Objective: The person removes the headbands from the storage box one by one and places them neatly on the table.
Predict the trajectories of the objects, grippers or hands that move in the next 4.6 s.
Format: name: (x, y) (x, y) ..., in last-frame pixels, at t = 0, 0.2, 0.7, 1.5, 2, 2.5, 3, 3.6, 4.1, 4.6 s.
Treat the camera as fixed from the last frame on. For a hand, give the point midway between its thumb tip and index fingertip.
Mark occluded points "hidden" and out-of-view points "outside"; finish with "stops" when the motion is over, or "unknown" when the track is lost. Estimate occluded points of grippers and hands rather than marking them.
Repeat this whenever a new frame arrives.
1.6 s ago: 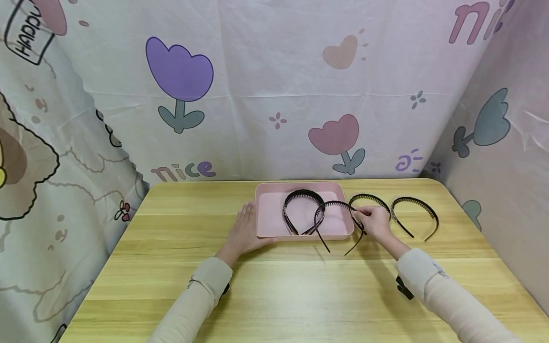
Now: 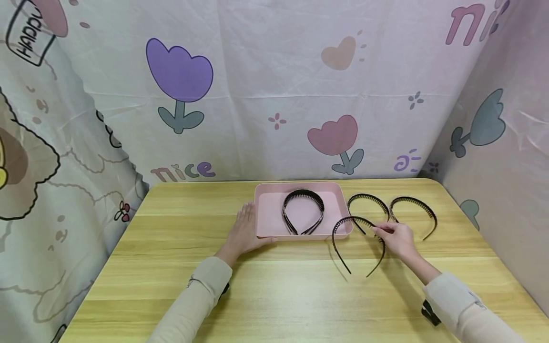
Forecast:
black toothed headband: (359, 243) (364, 245) (373, 251) (382, 268) (385, 275) stops
right hand: (371, 229) (377, 231) (386, 236) (394, 253) (397, 261) (397, 263) (397, 264) (396, 253) (379, 229) (359, 215)

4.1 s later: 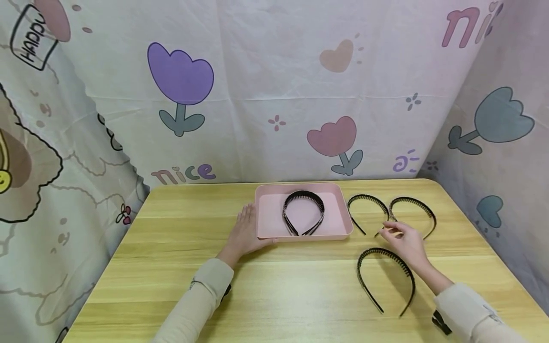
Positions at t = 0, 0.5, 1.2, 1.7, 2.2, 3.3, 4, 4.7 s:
right hand: (379, 229) (359, 215) (333, 202) (320, 194) (313, 190) (310, 198) stops

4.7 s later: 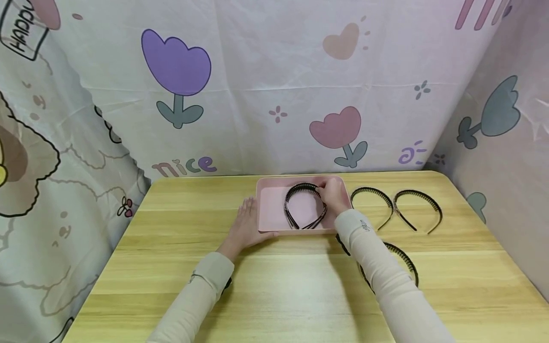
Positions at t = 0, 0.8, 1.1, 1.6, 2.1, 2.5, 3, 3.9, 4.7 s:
black toothed headband: (305, 204) (310, 201) (316, 202) (329, 206) (345, 214) (356, 222) (363, 227) (395, 240) (423, 257)
right hand: (313, 188) (314, 186) (323, 187) (338, 190) (354, 197) (364, 205) (371, 209) (403, 222) (433, 238)

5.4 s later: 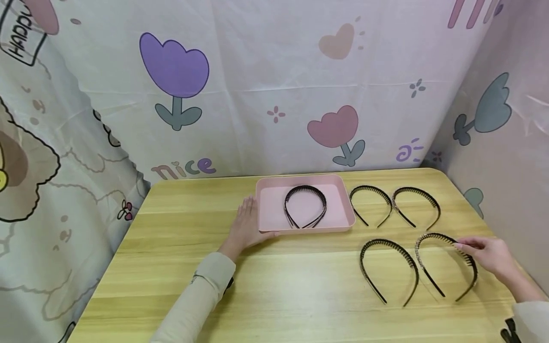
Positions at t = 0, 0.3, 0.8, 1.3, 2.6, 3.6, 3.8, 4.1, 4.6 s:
right hand: (457, 248) (458, 249) (462, 252) (462, 246) (366, 200) (326, 189) (322, 188) (317, 190) (315, 192)

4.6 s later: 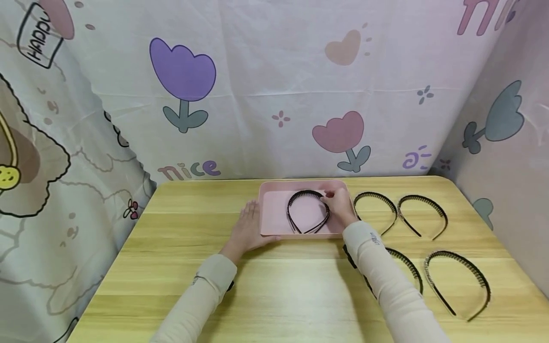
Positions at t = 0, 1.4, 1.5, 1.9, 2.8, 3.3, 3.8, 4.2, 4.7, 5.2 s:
black toothed headband: (308, 211) (308, 209) (308, 208) (309, 207) (313, 214) (313, 221) (317, 231) (322, 240) (330, 253) (331, 270)
right hand: (318, 196) (319, 195) (320, 194) (322, 194) (325, 199) (323, 205) (327, 213) (331, 221) (340, 233) (338, 247)

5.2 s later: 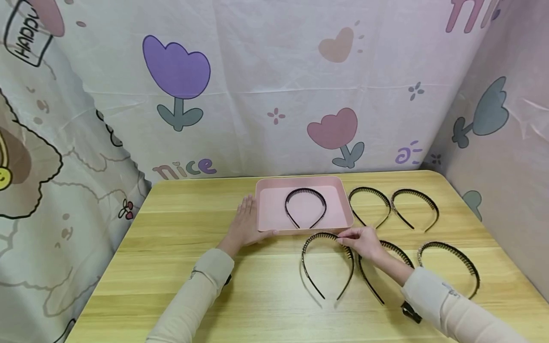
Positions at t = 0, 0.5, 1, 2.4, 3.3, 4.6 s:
right hand: (334, 242) (330, 251) (330, 251) (338, 199) (337, 205) (337, 208)

